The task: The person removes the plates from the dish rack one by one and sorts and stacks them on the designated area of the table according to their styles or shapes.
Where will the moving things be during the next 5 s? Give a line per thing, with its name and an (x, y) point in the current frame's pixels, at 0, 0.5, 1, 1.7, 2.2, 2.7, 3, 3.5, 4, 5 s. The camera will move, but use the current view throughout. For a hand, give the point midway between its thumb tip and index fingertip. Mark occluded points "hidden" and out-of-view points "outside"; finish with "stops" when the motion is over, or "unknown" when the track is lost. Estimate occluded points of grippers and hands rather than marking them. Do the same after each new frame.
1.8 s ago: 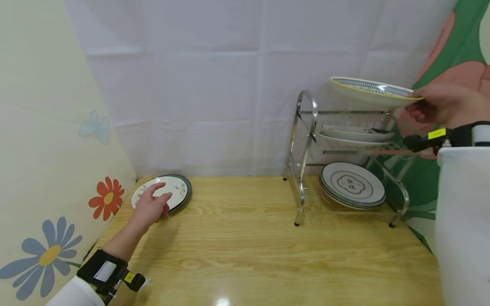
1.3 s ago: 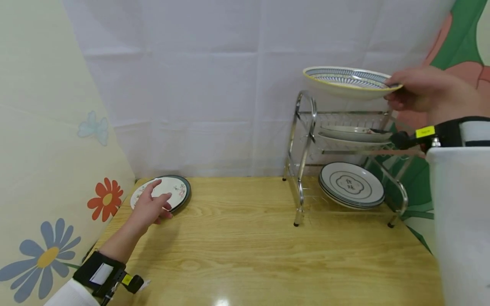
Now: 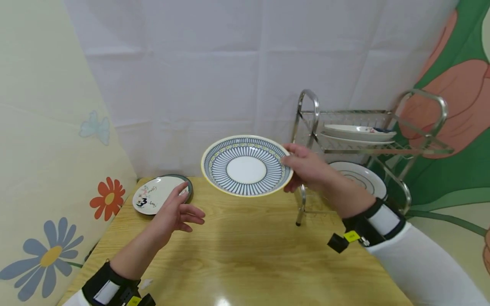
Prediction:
blue striped plate with yellow rim: (247, 167) (232, 200) (230, 213) (225, 208) (209, 187) (175, 178) (164, 184) (156, 194) (155, 195) (159, 193)
left hand: (199, 187) (206, 196) (211, 212) (203, 204) (187, 188) (155, 184) (145, 192) (137, 199) (139, 202) (142, 202)
right hand: (288, 155) (273, 190) (272, 201) (267, 204) (261, 202) (265, 202) (268, 202) (272, 204) (273, 206) (272, 208)

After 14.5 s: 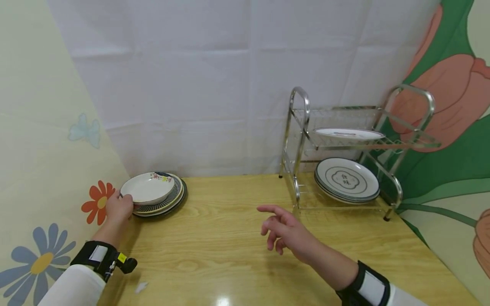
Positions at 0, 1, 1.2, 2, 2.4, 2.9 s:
right hand: (269, 215) (273, 215) (273, 215) (275, 216) (280, 210) (298, 171)

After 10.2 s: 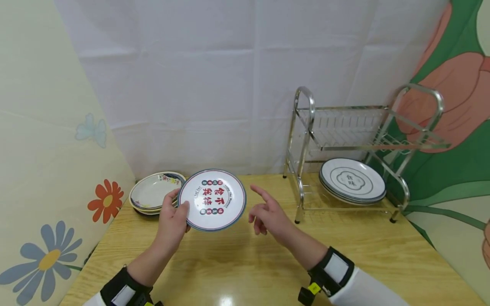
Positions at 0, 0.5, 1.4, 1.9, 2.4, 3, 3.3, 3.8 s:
white plate with red Chinese characters: (212, 200) (171, 181) (152, 189) (151, 191) (155, 191) stops
left hand: (193, 196) (154, 183) (135, 192) (134, 194) (139, 193) (141, 193) (138, 191) (160, 185)
right hand: (261, 198) (272, 202) (276, 203) (276, 204) (276, 206) (275, 207) (278, 206) (313, 191)

